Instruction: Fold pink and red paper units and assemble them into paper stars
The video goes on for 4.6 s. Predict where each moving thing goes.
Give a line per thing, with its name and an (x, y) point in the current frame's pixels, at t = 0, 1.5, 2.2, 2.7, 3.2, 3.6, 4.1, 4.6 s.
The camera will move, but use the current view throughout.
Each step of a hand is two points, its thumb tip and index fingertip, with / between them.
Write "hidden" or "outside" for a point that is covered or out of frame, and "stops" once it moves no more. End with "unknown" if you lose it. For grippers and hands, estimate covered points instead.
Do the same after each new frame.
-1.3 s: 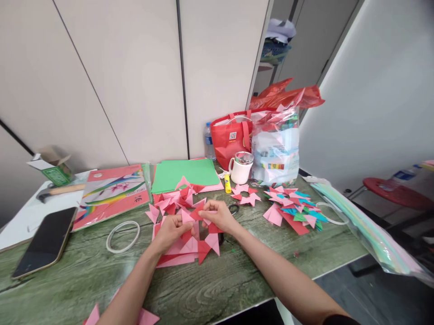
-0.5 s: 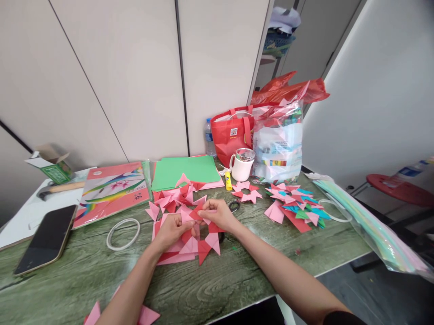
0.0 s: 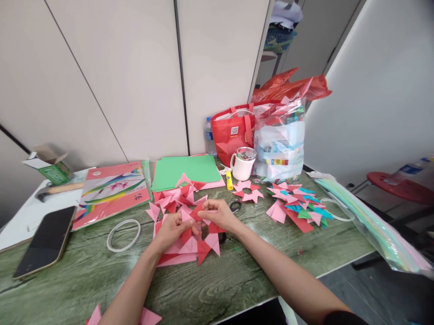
pink and red paper star ring: (202, 230) (194, 222) (198, 205) (198, 204) (193, 197) stops
left hand: (196, 220)/(199, 234) (187, 210)/(185, 210) (186, 208)/(187, 202) (194, 215)/(193, 212) (189, 212)/(187, 207) (191, 213)/(188, 212) (181, 205)/(180, 200) (171, 201)/(173, 200)
right hand: (198, 213)/(203, 215) (202, 205)/(200, 204) (210, 196)/(213, 205) (210, 195)/(212, 203) (202, 205)/(202, 202) (196, 218)/(199, 208) (196, 216)/(197, 206) (207, 199)/(209, 201)

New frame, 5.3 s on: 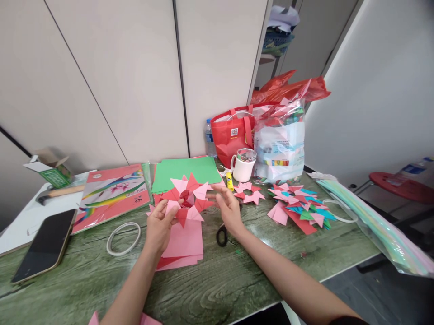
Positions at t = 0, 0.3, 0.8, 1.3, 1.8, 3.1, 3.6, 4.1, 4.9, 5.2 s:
pink and red paper star ring: (187, 200) (185, 202) (234, 171) (250, 196) stops
folded red paper unit: hidden hidden hidden hidden hidden hidden hidden (197, 188) (189, 212) (187, 217)
folded pink paper unit: hidden hidden (202, 204) (202, 204) (203, 200) (199, 215) stops
left hand: (180, 207)/(175, 201) (174, 204)/(172, 197) (170, 201)/(172, 199) (173, 203)/(174, 202) (177, 207)/(178, 204) (188, 220)/(193, 210) (191, 219)/(193, 210) (190, 217)/(193, 210) (192, 216)/(191, 202) (189, 216)/(189, 217)
right hand: (217, 194)/(212, 190) (200, 210)/(203, 216) (230, 188)/(228, 190) (221, 191)/(218, 193) (206, 206)/(202, 202) (210, 192)/(206, 188) (205, 196)/(202, 189) (207, 194)/(203, 187) (199, 210)/(192, 203) (191, 223)/(188, 217)

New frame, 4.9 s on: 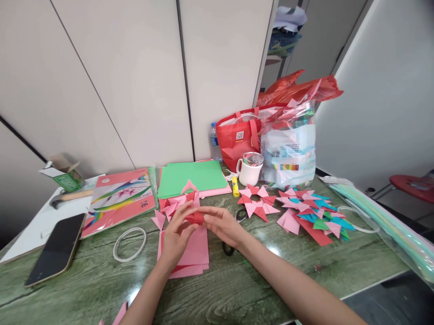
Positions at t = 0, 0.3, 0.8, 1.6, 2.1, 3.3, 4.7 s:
folded red paper unit: (195, 218) (193, 223) (180, 217) (191, 219) stops
folded pink paper unit: (205, 221) (205, 221) (205, 221) (213, 208) (206, 220) stops
left hand: (197, 222)/(197, 208) (195, 222)/(195, 223) (189, 215)/(189, 214) (198, 220)/(198, 218) (197, 221)/(199, 219) (194, 220)/(199, 214) (193, 222)/(201, 214)
right hand: (205, 217)/(198, 209) (196, 230)/(194, 224) (212, 213)/(203, 211) (212, 207)/(212, 209) (205, 222)/(204, 221) stops

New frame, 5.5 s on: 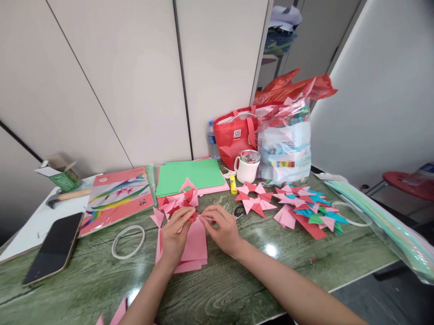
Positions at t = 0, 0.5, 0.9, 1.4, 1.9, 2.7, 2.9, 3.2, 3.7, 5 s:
folded red paper unit: (192, 217) (193, 217) (191, 216) (190, 218) (191, 219) (194, 221) (195, 220) (194, 214) (193, 216) (170, 215)
folded pink paper unit: (207, 218) (205, 218) (205, 213) (205, 215) (205, 216) (206, 218) (206, 219) (207, 214) (207, 215) (179, 205)
left hand: (193, 219)/(198, 212) (196, 220)/(199, 211) (192, 213)/(194, 222) (199, 220)/(197, 207) (201, 222)/(198, 208) (203, 226)/(201, 208) (203, 222)/(199, 207) (196, 217)/(198, 205) (198, 221)/(199, 205) (181, 209)/(179, 212)
right hand: (204, 218)/(201, 217) (203, 221)/(198, 216) (206, 211)/(206, 204) (206, 211)/(208, 209) (206, 211)/(207, 211) (205, 212)/(207, 214) (205, 211)/(207, 213) (205, 212)/(207, 209) (203, 215)/(206, 214) (204, 218)/(196, 215)

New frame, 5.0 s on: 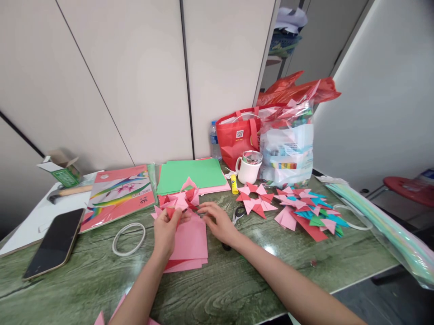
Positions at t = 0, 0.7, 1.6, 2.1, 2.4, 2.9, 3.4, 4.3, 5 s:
folded red paper unit: (172, 213) (176, 218) (184, 221) (187, 221) (184, 220) (182, 223) (182, 222) (182, 222) (183, 227)
folded pink paper unit: (180, 203) (176, 202) (186, 207) (188, 210) (191, 214) stops
folded red paper unit: (195, 207) (201, 201) (199, 213) (212, 204) (208, 208) (204, 213) stops
left hand: (183, 207)/(180, 210) (182, 207)/(182, 202) (192, 213)/(193, 209) (196, 217)/(195, 213) (198, 218)/(198, 212) (196, 218)/(198, 211) stops
right hand: (205, 217)/(197, 213) (208, 206)/(208, 204) (198, 221)/(196, 211) (211, 207)/(214, 204) (210, 213)/(207, 206) (207, 216)/(205, 214) (207, 216)/(204, 215) (208, 218)/(204, 221) (206, 218)/(203, 219)

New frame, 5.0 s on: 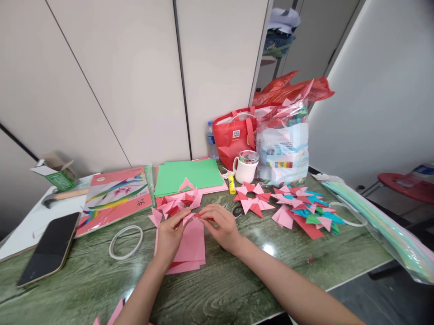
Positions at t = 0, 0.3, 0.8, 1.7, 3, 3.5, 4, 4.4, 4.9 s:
folded red paper unit: (180, 229) (181, 231) (182, 235) (182, 237) (186, 238) (203, 252) (192, 248) (192, 242) (195, 237)
folded pink paper unit: (188, 218) (188, 219) (186, 215) (191, 218) (192, 219) (198, 237) (190, 234) (187, 230) (188, 226)
folded red paper unit: (199, 216) (201, 217) (205, 216) (205, 220) (203, 216) (200, 220) (194, 218) (189, 214) (188, 210)
folded pink paper unit: (196, 200) (196, 200) (196, 200) (196, 200) (196, 200) (196, 200) (196, 200) (201, 202) (200, 215)
left hand: (190, 218)/(192, 211) (190, 219)/(195, 215) (192, 219)/(192, 218) (198, 223)/(193, 216) (200, 225)/(196, 227) (202, 226)/(202, 226) (198, 220)/(197, 225) (194, 216)/(192, 219) (192, 214)/(190, 216)
right hand: (203, 219)/(200, 221) (202, 220)/(199, 220) (199, 222)/(200, 217) (201, 218)/(200, 216) (200, 221)/(209, 222) (199, 217)/(200, 220) (204, 215)/(196, 204) (206, 208)/(204, 201) (199, 220)/(198, 213)

